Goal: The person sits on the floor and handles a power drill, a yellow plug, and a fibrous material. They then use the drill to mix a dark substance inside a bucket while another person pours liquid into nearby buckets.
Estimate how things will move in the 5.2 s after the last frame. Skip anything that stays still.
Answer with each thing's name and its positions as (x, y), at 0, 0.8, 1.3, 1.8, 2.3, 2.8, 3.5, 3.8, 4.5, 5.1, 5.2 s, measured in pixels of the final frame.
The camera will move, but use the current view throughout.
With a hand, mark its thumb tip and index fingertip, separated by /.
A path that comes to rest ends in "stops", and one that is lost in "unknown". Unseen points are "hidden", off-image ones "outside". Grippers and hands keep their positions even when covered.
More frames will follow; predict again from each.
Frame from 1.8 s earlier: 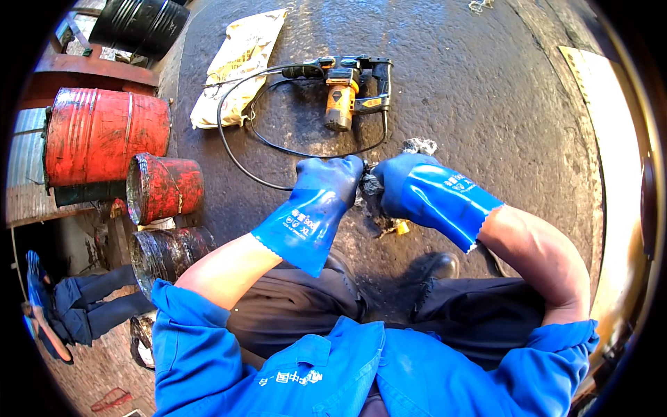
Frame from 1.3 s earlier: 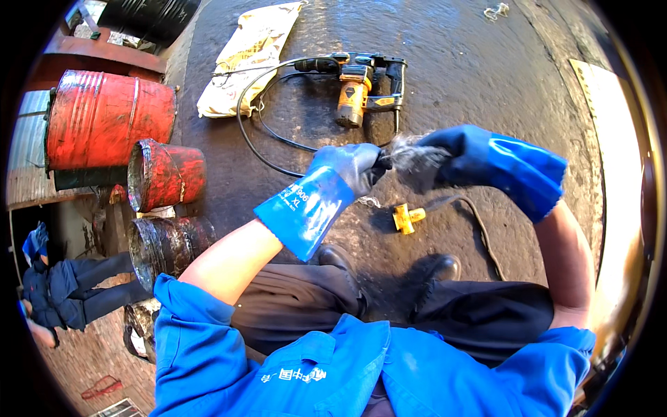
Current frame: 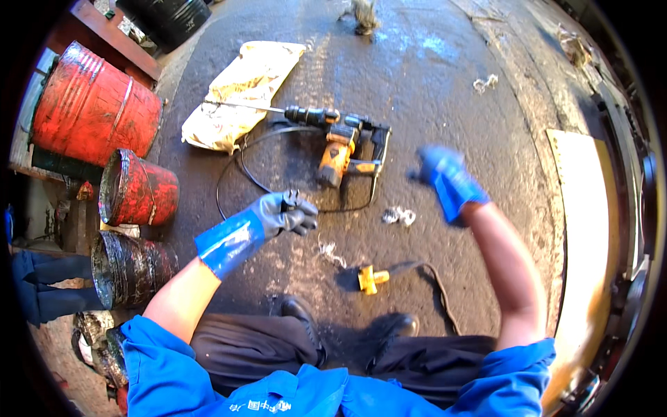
black plug of the drill cord: (291, 198) (286, 185) (291, 177) (308, 191) (331, 199) (365, 233) (389, 258) (388, 259) (395, 254) stops
yellow extension socket: (371, 279) (371, 279) (371, 279) (372, 282) (373, 267) (407, 264) (409, 270) (411, 270) (414, 252) (406, 253) (407, 254)
thin tuft of white threads: (331, 253) (324, 252) (343, 192) (363, 130) (380, 76) stops
left hand: (302, 216)/(312, 210) (296, 199)/(303, 191) (302, 188)/(307, 183) (319, 202)/(315, 211) (339, 215)/(344, 214) (367, 250)/(370, 250) (389, 273)/(382, 278) (389, 276)/(382, 279) (393, 269)/(380, 270) (386, 266)/(375, 265) (387, 264)/(376, 262)
right hand: (410, 176)/(423, 161) (332, 267)/(342, 252) (426, 159)/(432, 165) (392, 287)/(384, 263) (414, 274)/(397, 251) (436, 273)/(422, 241) (432, 278)/(422, 241) (427, 272)/(422, 241) (424, 255)/(434, 244) (413, 258)/(426, 245) (412, 258)/(427, 246)

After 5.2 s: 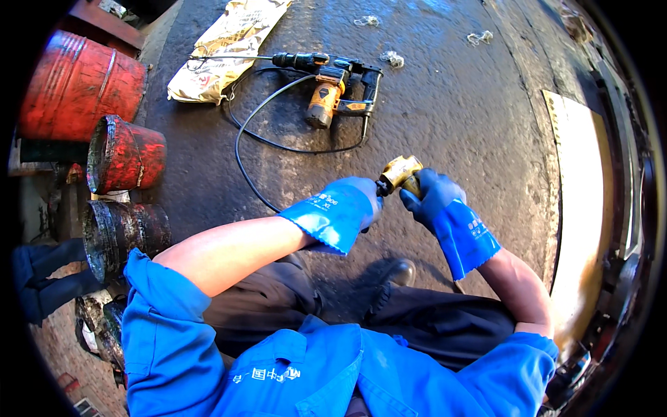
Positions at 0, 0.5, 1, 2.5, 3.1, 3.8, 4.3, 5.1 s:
black plug of the drill cord: (382, 187) (379, 180) (386, 189) (367, 166) (377, 159) (367, 175) (465, 198) hidden
yellow extension socket: (402, 172) (400, 167) (410, 176) (408, 152) (412, 146) (394, 160) (480, 188) (481, 174)
left hand: (378, 201)/(367, 200) (371, 195)/(359, 190) (375, 199)/(365, 193) (358, 179)/(375, 158) (368, 171)/(362, 163) (363, 192)/(357, 180) (317, 164)/(314, 143) (331, 147)/(332, 145)
right hand: (404, 195)/(419, 183) (412, 176)/(408, 176) (415, 164)/(400, 176) (396, 160)/(391, 152) (409, 146)/(393, 155) (394, 166)/(386, 180) (480, 192)/(479, 199) (431, 157)/(433, 153)

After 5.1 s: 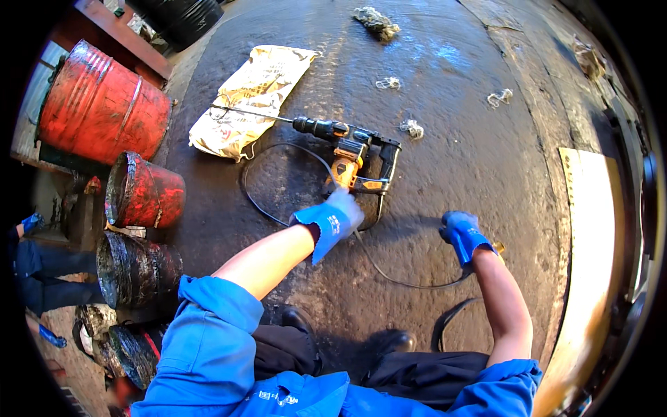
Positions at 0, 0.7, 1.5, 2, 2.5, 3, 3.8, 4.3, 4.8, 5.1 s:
large bundle of dirty cotton fibres: (376, 24) (376, 24) (376, 24) (376, 24) (376, 24) (389, 37) (419, 82) (407, 88) (419, 51) (385, 74)
left hand: (345, 221)/(346, 219) (305, 125)/(308, 122) (317, 100)/(324, 105) (306, 90)/(316, 93) (306, 102)/(313, 105) (308, 105)/(313, 108) (287, 64)/(330, 55) (402, 105)/(391, 81) (422, 80)/(413, 59) (366, 49)/(390, 53)
right hand: (443, 232)/(446, 226) (442, 221)/(442, 219) (450, 237)/(452, 240) (446, 139)/(450, 140) (388, 36)/(403, 27) (414, 46)/(411, 46) (436, 93)/(444, 83) (423, 78)/(421, 69) (419, 48)/(414, 50) (399, 78)/(397, 70)

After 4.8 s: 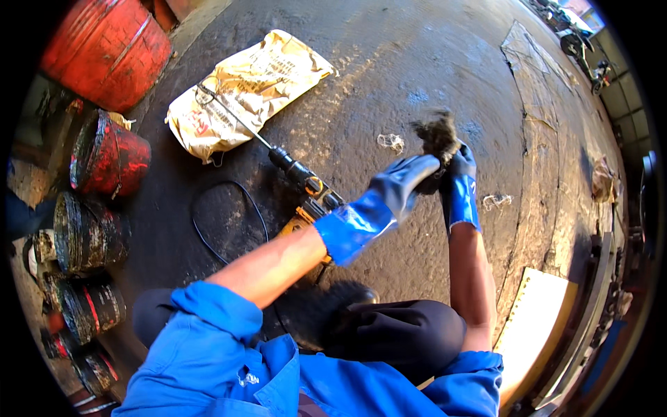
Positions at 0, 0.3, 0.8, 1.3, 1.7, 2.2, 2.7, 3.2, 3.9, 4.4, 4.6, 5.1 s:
large bundle of dirty cotton fibres: (438, 141) (384, 150) (384, 147) (381, 140) (375, 145) (421, 143) (413, 161) (459, 154) (388, 160) (377, 141) (387, 140) (439, 194)
left hand: (420, 187)/(423, 157) (375, 123)/(402, 136) (377, 121)/(388, 129) (372, 123)/(377, 129) (336, 100)/(343, 108) (403, 136)/(415, 135) (395, 154)/(404, 146) (441, 140)/(434, 125) (375, 178)/(391, 170) (364, 150)/(384, 152) (376, 132)/(398, 137) (226, 109)/(254, 99)
right hand: (439, 136)/(433, 132) (398, 162)/(401, 148) (364, 156)/(375, 127) (356, 162)/(368, 133) (352, 175)/(360, 149) (371, 185)/(377, 164) (383, 157)/(375, 147) (402, 149)/(396, 130) (379, 90)/(384, 83) (386, 115)/(391, 111) (385, 122)/(386, 121) (464, 168)/(484, 173)

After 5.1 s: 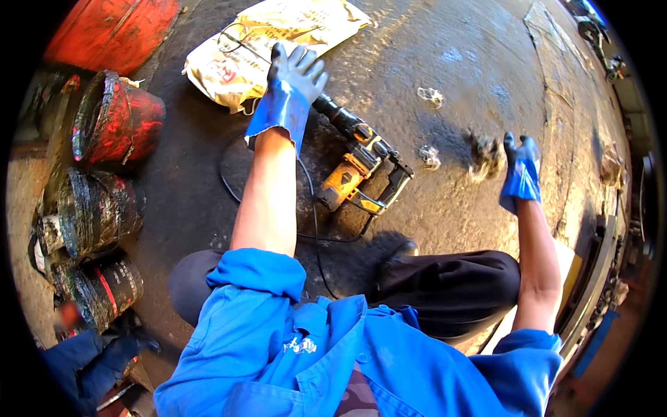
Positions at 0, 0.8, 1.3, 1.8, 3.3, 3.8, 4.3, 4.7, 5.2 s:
orange and black power drill with mixing paddle: (364, 156) (364, 148) (361, 153) (361, 173) (335, 218) (348, 297) (183, 239) (56, 136) (41, 96)
left hand: (282, 51)/(310, 44) (346, 109)/(356, 115) (343, 110)/(352, 118) (351, 130)/(352, 130) (293, 191)/(310, 175) (187, 245)/(268, 185) (87, 126)/(163, 87) (84, 123)/(109, 86) (85, 137)/(104, 123)
right hand: (508, 133)/(523, 141) (399, 181)/(385, 185) (388, 205)/(382, 196) (390, 217)/(382, 215) (377, 257)/(374, 249) (414, 330)/(409, 309) (451, 352)/(442, 315) (180, 331)/(185, 275) unknown

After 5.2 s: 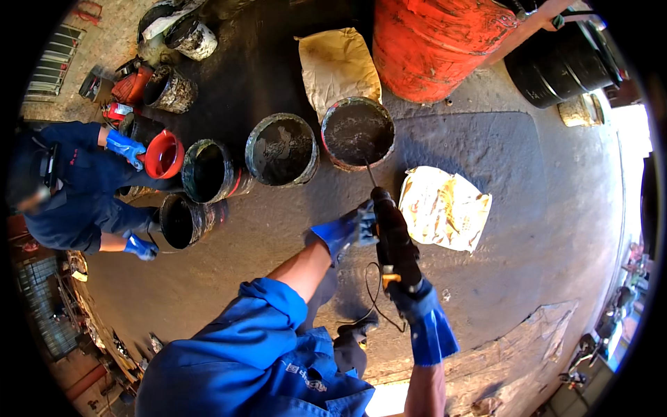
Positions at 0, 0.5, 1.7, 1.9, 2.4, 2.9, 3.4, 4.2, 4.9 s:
orange and black power drill with mixing paddle: (396, 240) (403, 183) (396, 187) (400, 178) (408, 169) (401, 176) (394, 174) (394, 177) (391, 179)
left hand: (365, 205)/(376, 215) (259, 258)/(269, 263) (308, 227)/(319, 230) (359, 188)/(370, 196) (364, 165)/(387, 173) (379, 149)/(394, 155) (377, 145)/(389, 148) (374, 152)/(388, 155) (370, 152)/(384, 155)
right hand: (390, 288)/(395, 282) (416, 214)/(415, 208) (402, 220)/(408, 213) (401, 202)/(407, 200) (407, 192)/(412, 194) (398, 192)/(402, 189) (394, 208)/(398, 208) stops

